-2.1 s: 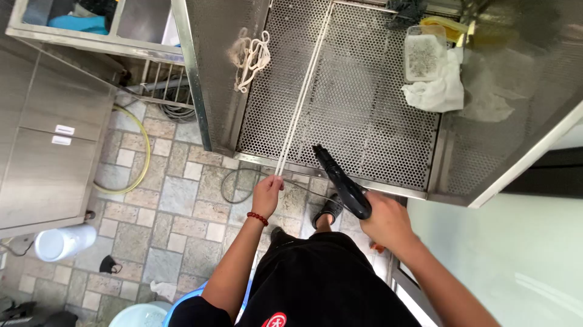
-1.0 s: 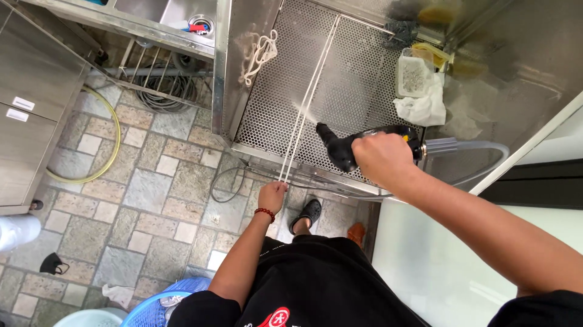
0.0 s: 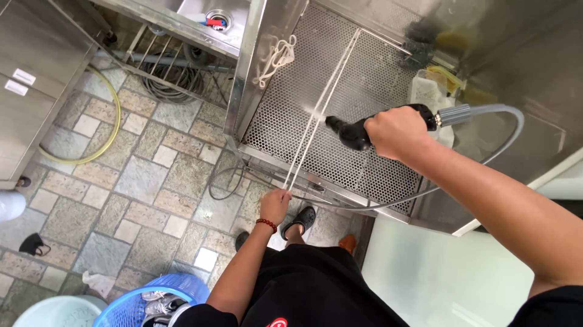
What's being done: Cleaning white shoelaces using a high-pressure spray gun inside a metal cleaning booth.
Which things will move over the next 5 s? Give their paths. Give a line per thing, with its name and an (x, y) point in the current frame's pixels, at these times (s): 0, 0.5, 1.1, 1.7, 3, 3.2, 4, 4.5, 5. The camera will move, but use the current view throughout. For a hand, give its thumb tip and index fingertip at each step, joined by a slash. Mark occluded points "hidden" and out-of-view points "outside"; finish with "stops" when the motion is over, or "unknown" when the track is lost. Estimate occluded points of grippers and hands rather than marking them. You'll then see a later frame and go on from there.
black spray gun with yellow trigger: (364, 132) (381, 86) (404, 61) (401, 93) (406, 112) (419, 128) (380, 119) (374, 107) (372, 84)
left hand: (288, 193)/(289, 198) (290, 196)/(289, 201) (291, 199)/(290, 203) (281, 199)/(282, 205) (274, 191)/(276, 197) (289, 173)/(287, 177) (276, 191)/(272, 205) (273, 199)/(269, 211) (272, 201)/(269, 211)
right hand: (383, 139)/(382, 136) (397, 93)/(398, 91) (418, 74)/(422, 67) (396, 108)/(396, 108) (401, 133)/(406, 134) (410, 147)/(413, 145) (388, 136)/(389, 131) (387, 120)/(387, 114) (386, 87)/(387, 87)

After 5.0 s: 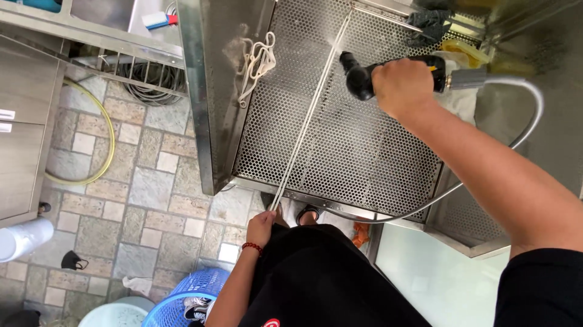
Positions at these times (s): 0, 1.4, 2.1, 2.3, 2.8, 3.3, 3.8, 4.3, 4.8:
black spray gun with yellow trigger: (368, 81) (358, 42) (363, 33) (362, 48) (357, 44) (358, 53) (363, 52) (348, 111) (347, 133)
right hand: (386, 85)/(388, 83) (391, 42)/(384, 39) (393, 54)/(385, 47) (395, 50)/(388, 43) (392, 47)/(385, 41) (392, 50)/(387, 47) (395, 52)/(390, 48) (379, 98)/(377, 100) (375, 126)/(366, 127)

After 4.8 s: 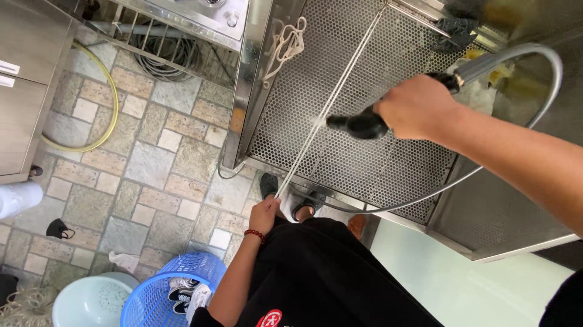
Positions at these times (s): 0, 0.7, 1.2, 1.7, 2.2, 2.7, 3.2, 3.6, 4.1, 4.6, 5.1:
black spray gun with yellow trigger: (376, 122) (393, 99) (376, 125) stops
white shoelace: (328, 105) (325, 103) (350, 77) (336, 82) (367, 49) (352, 67) (351, 68) (351, 69) (351, 72) (354, 83) (360, 74)
left hand: (279, 200)/(275, 210) (281, 188)/(279, 198) (327, 156)/(320, 161) (331, 126)/(319, 120) (372, 24)/(370, 22) (370, 17)/(370, 14) (372, 14)/(372, 11) (374, 17)/(373, 16) (367, 34)/(363, 38) (355, 61)/(351, 63) (343, 93)/(339, 93)
right hand: (402, 119)/(393, 119) (388, 123)/(404, 104) (380, 53)/(385, 61) (378, 25)/(379, 28) (384, 26)/(386, 25) (386, 26)/(388, 25) (386, 26)/(391, 27) (386, 33)/(389, 31) (386, 53)/(388, 52) (384, 68)/(380, 65) (367, 93)/(363, 87)

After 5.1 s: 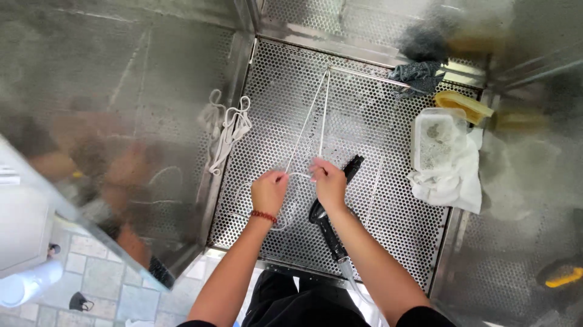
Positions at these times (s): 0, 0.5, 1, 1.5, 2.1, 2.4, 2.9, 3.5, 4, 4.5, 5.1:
black spray gun with yellow trigger: (328, 211) (328, 211) (328, 211) (328, 211) (328, 211) (328, 211) (328, 211) (328, 211) (328, 211) (334, 195) (359, 215)
white shoelace: (305, 150) (290, 175) (289, 184) (294, 182) (291, 192) (295, 185) (297, 192) (294, 204) (298, 201) (299, 173) (292, 176)
left hand: (286, 176)/(283, 176) (255, 230)/(252, 226) (253, 235)/(253, 229) (262, 235)/(256, 233) (262, 258)/(260, 258) (271, 259)/(267, 254) (274, 273)/(275, 267) (273, 289)/(274, 283) (280, 296)/(278, 296) (271, 283)/(269, 284) (269, 286)/(266, 283)
right hand: (318, 168)/(314, 160) (294, 221)/(290, 219) (287, 268)/(283, 267) (294, 289)/(292, 286) (292, 286)/(290, 283) (291, 283)/(289, 281) (284, 289)/(277, 289) (281, 288)/(277, 283) (283, 284)/(281, 279) (325, 226)/(349, 196) (364, 238)/(368, 220)

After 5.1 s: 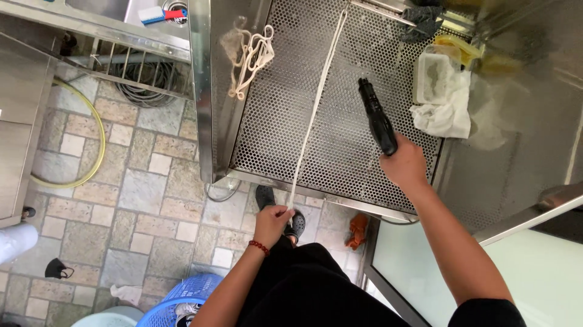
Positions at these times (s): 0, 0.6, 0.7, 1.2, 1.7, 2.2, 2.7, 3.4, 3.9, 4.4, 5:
black spray gun with yellow trigger: (383, 132) (374, 94) (366, 88) (351, 41) outside (354, 9) (342, 41) (343, 18) (340, 27) (335, 19) (334, 34)
white shoelace: (314, 111) (313, 118) (312, 116) (312, 116) (312, 118) (314, 122) (311, 110) (308, 114) (307, 118) stops
left hand: (292, 212)/(287, 211) (276, 231)/(271, 234) (276, 230)/(271, 232) (276, 226)/(269, 233) (270, 226)/(267, 228) (268, 229)/(267, 231) (270, 225)/(268, 227) (276, 228)/(275, 230) stops
right hand: (385, 153)/(389, 138) (393, 112)/(392, 103) (392, 98)/(391, 91) (388, 38)/(387, 36) (402, 2)/outside (386, 13)/(378, 5) (371, 27)/(365, 25) (375, 13)/(373, 11) (374, 12)/(366, 10) (363, 8)/(354, 5) (361, 19)/(360, 22)

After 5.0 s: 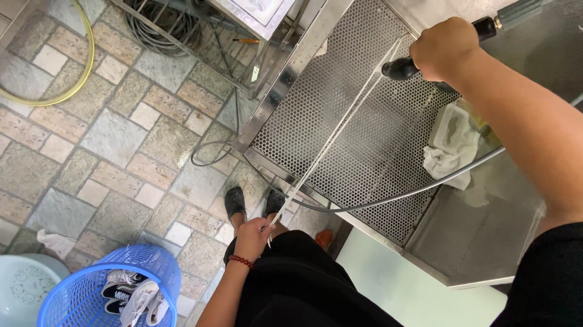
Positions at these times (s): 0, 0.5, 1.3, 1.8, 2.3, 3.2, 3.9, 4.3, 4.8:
black spray gun with yellow trigger: (408, 66) (409, 70) (397, 119) (379, 171) (374, 199) (384, 227) (372, 246) (368, 217) (399, 161)
white shoelace: (335, 133) (334, 130) (334, 131) (334, 131) (334, 135) (343, 118) (325, 92) (322, 88) (332, 116)
left hand: (273, 226)/(269, 227) (275, 223)/(272, 226) (270, 223)/(268, 227) (269, 224)/(265, 228) (267, 226)/(264, 231) (285, 191)/(286, 192) (294, 165)/(296, 170) (295, 171)/(297, 174) (280, 208)/(276, 214)
right hand: (433, 62)/(429, 64) (437, 68)/(434, 68) (422, 123)/(420, 124) (401, 174)/(402, 172) (389, 205)/(391, 204) (403, 243)/(400, 226) (388, 254)/(391, 252) (387, 228)/(387, 225) (410, 176)/(411, 173)

